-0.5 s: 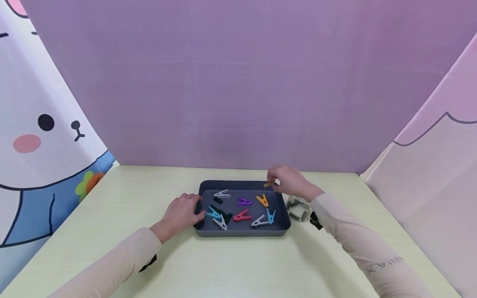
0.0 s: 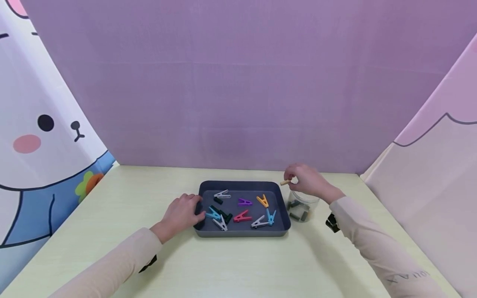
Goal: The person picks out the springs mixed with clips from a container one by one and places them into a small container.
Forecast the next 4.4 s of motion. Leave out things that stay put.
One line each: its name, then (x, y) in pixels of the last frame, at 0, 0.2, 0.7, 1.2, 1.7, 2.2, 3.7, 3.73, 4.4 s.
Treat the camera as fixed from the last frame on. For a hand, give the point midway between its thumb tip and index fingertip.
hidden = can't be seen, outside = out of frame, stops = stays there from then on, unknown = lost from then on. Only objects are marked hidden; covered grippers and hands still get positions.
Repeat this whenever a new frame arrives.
gold spring: (285, 182) (293, 182) (303, 185) (303, 191) (304, 194) hidden hidden hidden hidden
right hand: (286, 184) (293, 183) (304, 186) (304, 193) (304, 195) (304, 195) (270, 198) (269, 198) (246, 208)

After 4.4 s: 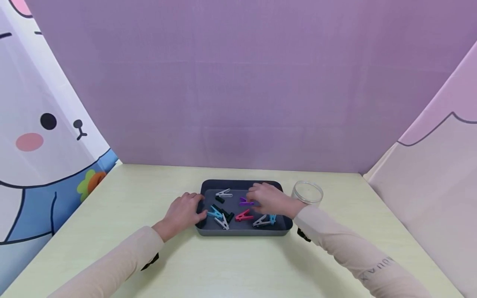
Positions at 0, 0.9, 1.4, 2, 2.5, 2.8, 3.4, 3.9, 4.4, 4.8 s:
dark green spring: (231, 217) (231, 217) (231, 217) (231, 217) (231, 215) (234, 210) (251, 200) (266, 194) (283, 185) (294, 182)
right hand: (249, 207) (231, 212) (228, 216) (229, 217) (229, 214) (235, 210) (252, 202) (267, 195) (284, 186) (296, 183)

